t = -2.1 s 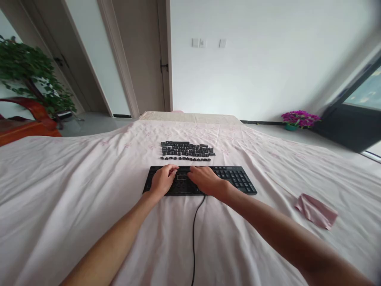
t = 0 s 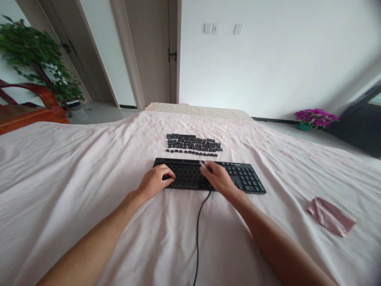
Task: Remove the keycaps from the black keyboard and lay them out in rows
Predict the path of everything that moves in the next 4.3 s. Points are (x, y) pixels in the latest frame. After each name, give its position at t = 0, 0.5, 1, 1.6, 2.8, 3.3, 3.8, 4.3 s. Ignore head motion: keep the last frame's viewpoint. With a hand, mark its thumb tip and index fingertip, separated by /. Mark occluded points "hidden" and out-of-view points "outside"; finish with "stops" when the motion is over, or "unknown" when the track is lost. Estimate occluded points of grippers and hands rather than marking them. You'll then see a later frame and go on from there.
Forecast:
wire keycap puller: (205, 167) (216, 170) (215, 172) (209, 176) (210, 173) (218, 168) (212, 192) (200, 164)
left hand: (172, 178)/(175, 179) (195, 186)/(200, 181) (199, 188)/(202, 181) (197, 188)/(201, 181) (206, 185)/(202, 183) (208, 183)/(202, 183) (200, 179)/(201, 178) (196, 175)/(192, 167)
right hand: (202, 167)/(204, 174) (209, 168)/(209, 171) (210, 165)/(209, 170) (203, 175)/(204, 178) (205, 163)/(203, 180) (219, 158)/(216, 175) (200, 185)/(196, 183) (199, 164)/(197, 166)

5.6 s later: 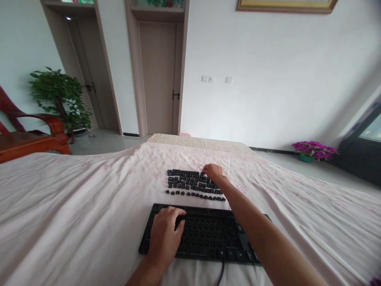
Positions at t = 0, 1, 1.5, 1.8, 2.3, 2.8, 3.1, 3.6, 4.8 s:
wire keycap puller: hidden hidden (247, 220) (227, 231) (222, 235) (214, 239) (216, 270) (233, 260) (205, 219)
left hand: (181, 221)/(186, 215) (159, 198)/(159, 193) (191, 221)/(196, 218) (195, 236)/(202, 235) (196, 237)/(202, 234) (208, 254)/(205, 247) (210, 254)/(208, 255) (210, 247)/(207, 256) (202, 235)/(197, 212)
right hand: (205, 171)/(205, 172) (255, 207)/(261, 219) (241, 204)/(230, 217) (218, 220)/(214, 230) (209, 228)/(213, 237) (198, 238)/(204, 246) (198, 254)/(202, 263) (204, 253)/(210, 261) (207, 220)/(203, 219)

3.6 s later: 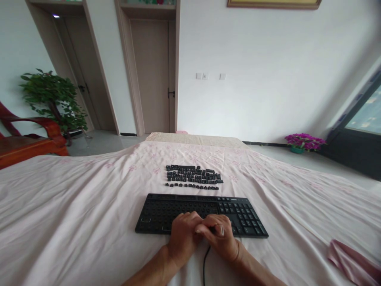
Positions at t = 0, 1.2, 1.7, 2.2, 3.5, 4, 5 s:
wire keycap puller: (221, 230) (200, 202) (201, 192) hidden (223, 181) (225, 218) (214, 215)
black keycap: hidden (197, 211) (198, 192) (204, 164) (203, 167) stops
left hand: (205, 224)/(202, 231) (197, 216)/(193, 198) (192, 205)/(188, 190) (185, 204)/(189, 199) (188, 205)/(193, 204) (205, 227)/(211, 228) (211, 234)/(209, 227)
right hand: (198, 226)/(203, 232) (201, 203)/(198, 203) (199, 192)/(199, 193) (207, 163)/(205, 163) (219, 171)/(212, 182) (221, 203)/(218, 212) (201, 220)/(206, 227)

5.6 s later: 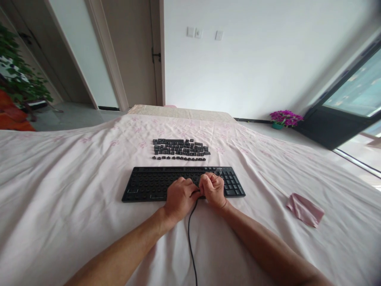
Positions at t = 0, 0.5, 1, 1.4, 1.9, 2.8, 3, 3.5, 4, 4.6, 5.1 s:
wire keycap puller: (211, 181) (210, 181) (197, 176) (201, 145) hidden hidden hidden hidden (207, 151) (213, 185) (209, 181)
black keycap: hidden hidden (190, 177) (196, 147) (197, 139) stops
left hand: (200, 190)/(197, 194) (197, 192)/(198, 190) (190, 181)/(188, 177) (187, 179)/(191, 177) (177, 175)/(181, 170) (177, 175)/(181, 169) (177, 175)/(181, 169) (177, 175)/(181, 169) (180, 177)/(186, 172) (198, 197)/(202, 191) (205, 195)/(203, 191)
right hand: (202, 175)/(203, 190) (204, 174)/(201, 190) (194, 176)/(193, 177) (198, 148)/(198, 150) (200, 138)/(198, 138) (194, 139)/(195, 139) (194, 140)/(194, 139) (194, 136)/(196, 139) (206, 137)/(199, 147) (210, 174)/(209, 179) (196, 183)/(201, 189)

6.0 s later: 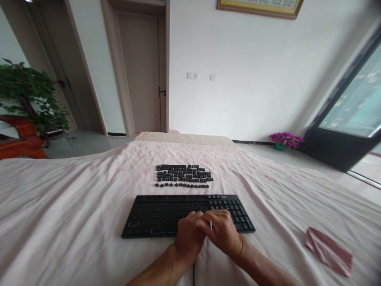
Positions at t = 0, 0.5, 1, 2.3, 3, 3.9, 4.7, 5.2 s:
black keyboard: (188, 214) (188, 216) (188, 216) (188, 216) (188, 218) (192, 230) stops
wire keycap puller: (211, 225) (213, 202) (209, 181) hidden hidden hidden hidden hidden
black keycap: hidden (206, 203) (203, 186) (202, 167) stops
left hand: (206, 222)/(206, 229) (204, 221)/(204, 204) (199, 210)/(194, 194) (199, 211)/(203, 203) (154, 193)/(157, 190) (151, 199)/(154, 196) (155, 198)/(156, 198) (158, 198)/(159, 196)
right hand: (199, 221)/(205, 229) (211, 203)/(206, 202) (205, 185)/(205, 186) (216, 166)/(216, 171) (238, 200)/(241, 208) (248, 211)/(253, 222) (248, 211)/(252, 221) (247, 209)/(251, 219)

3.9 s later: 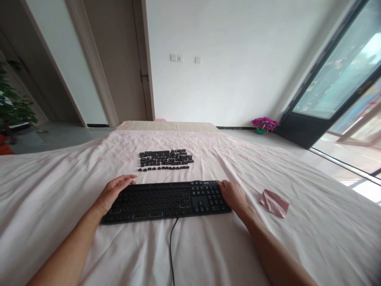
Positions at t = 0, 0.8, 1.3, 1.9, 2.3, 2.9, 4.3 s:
wire keycap puller: hidden hidden hidden (199, 172) (200, 173) (191, 177) (193, 175)
left hand: (131, 180)/(135, 177) (135, 178)/(137, 179) (139, 178)/(141, 177) (185, 175)/(188, 175) (185, 179)/(189, 177) (186, 181)/(190, 179) (191, 181)/(189, 180)
right hand: (218, 181)/(222, 190) (219, 181)/(222, 189) (218, 180)/(221, 187) (199, 171)/(198, 171) (202, 162)/(198, 172) (190, 168)/(190, 176) (184, 172)/(189, 178)

